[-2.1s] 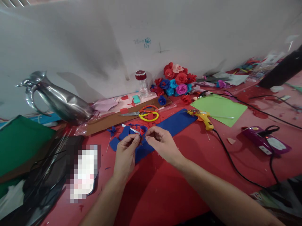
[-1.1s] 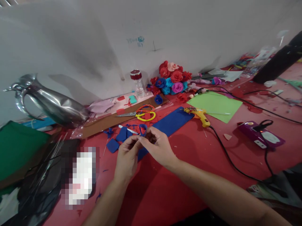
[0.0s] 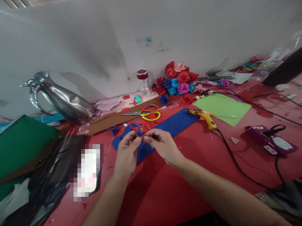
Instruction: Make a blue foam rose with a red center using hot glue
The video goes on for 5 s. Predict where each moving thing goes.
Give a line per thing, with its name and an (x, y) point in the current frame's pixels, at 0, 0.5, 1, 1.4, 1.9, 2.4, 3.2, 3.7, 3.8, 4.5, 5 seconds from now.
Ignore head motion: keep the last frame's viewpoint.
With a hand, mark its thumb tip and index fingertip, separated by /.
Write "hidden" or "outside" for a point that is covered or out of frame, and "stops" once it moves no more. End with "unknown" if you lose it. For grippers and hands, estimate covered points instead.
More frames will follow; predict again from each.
small blue foam rose with red center: (139, 134) (136, 134) (137, 145) (138, 142) (137, 138) (136, 134) (140, 136) (142, 135) (142, 135) (145, 138) (145, 134)
left hand: (142, 137)/(136, 133) (142, 137)/(138, 138) (143, 142)/(141, 143) (143, 142)/(143, 143) (142, 140)/(141, 141) (142, 139)/(139, 141) (140, 135)/(139, 134) (144, 137)/(141, 135) (144, 137)/(141, 136) (147, 137)/(145, 139) (147, 135)/(145, 136)
right hand: (142, 138)/(145, 140) (142, 141)/(142, 141) (141, 142)/(142, 145) (141, 141)/(142, 143) (139, 142)/(142, 145) (141, 142)/(141, 142) (143, 138)/(145, 141) (142, 140)/(145, 142) (142, 140)/(145, 142) (146, 135)/(147, 136) (147, 136)/(148, 137)

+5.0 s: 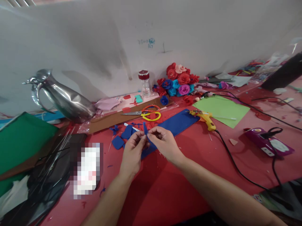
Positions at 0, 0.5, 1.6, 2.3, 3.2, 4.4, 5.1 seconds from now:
small blue foam rose with red center: (146, 134) (146, 134) (146, 133) (146, 134) (146, 133) (136, 127) (137, 130)
yellow hot glue gun: (205, 117) (205, 117) (205, 117) (205, 117) (205, 117) (202, 115) (209, 103)
left hand: (147, 135)/(146, 136) (148, 136)/(147, 136) (148, 135)/(145, 136) (148, 136)/(147, 136) (146, 135)/(146, 134) (141, 133)/(136, 132) (138, 134)/(135, 133)
right hand: (148, 135)/(148, 137) (146, 135)/(147, 136) (148, 134)/(148, 135) (148, 135)/(148, 136) (148, 133)/(149, 135) (204, 122)/(206, 116) (198, 105)/(205, 104)

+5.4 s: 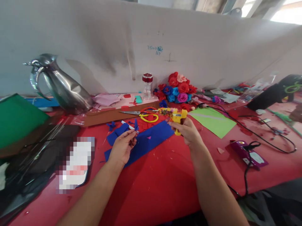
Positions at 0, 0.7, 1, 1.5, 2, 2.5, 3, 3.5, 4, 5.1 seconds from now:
small blue foam rose with red center: (136, 129) (137, 128) (137, 129) (137, 129) (137, 129) (137, 129) (137, 129) (140, 128) (145, 131) (146, 130)
yellow hot glue gun: (177, 117) (162, 125) (161, 125) (159, 125) (160, 125) (160, 124) (167, 122) (188, 123) (190, 124) (190, 124)
left hand: (137, 132)/(135, 131) (138, 134)/(135, 132) (138, 134)/(135, 132) (138, 134)/(135, 133) (138, 134)/(136, 133) (138, 134)/(136, 133) (138, 134)/(136, 133) (140, 134)/(138, 133) (146, 137)/(144, 136) (147, 136)/(145, 135)
right hand: (168, 123)/(170, 121) (156, 130)/(159, 136) (155, 131)/(160, 136) (154, 131)/(159, 136) (154, 131)/(160, 136) (154, 130)/(161, 135) (160, 128)/(166, 132) (176, 121)/(176, 123) (145, 132)/(144, 134) (145, 131)/(145, 135)

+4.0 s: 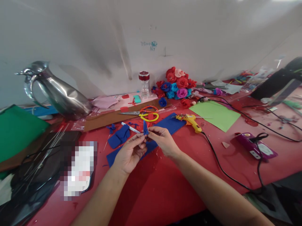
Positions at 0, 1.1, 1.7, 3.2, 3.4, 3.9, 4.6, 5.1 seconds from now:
small blue foam rose with red center: (145, 131) (146, 131) (146, 131) (147, 131) (147, 131) (145, 131) (139, 129) (138, 132)
right hand: (145, 132)/(144, 134) (145, 132)/(146, 136) (147, 132)/(148, 136) (146, 130)/(149, 138) (146, 131)/(150, 138) (145, 130)/(146, 134) (140, 141)/(142, 142) (141, 142)/(144, 145)

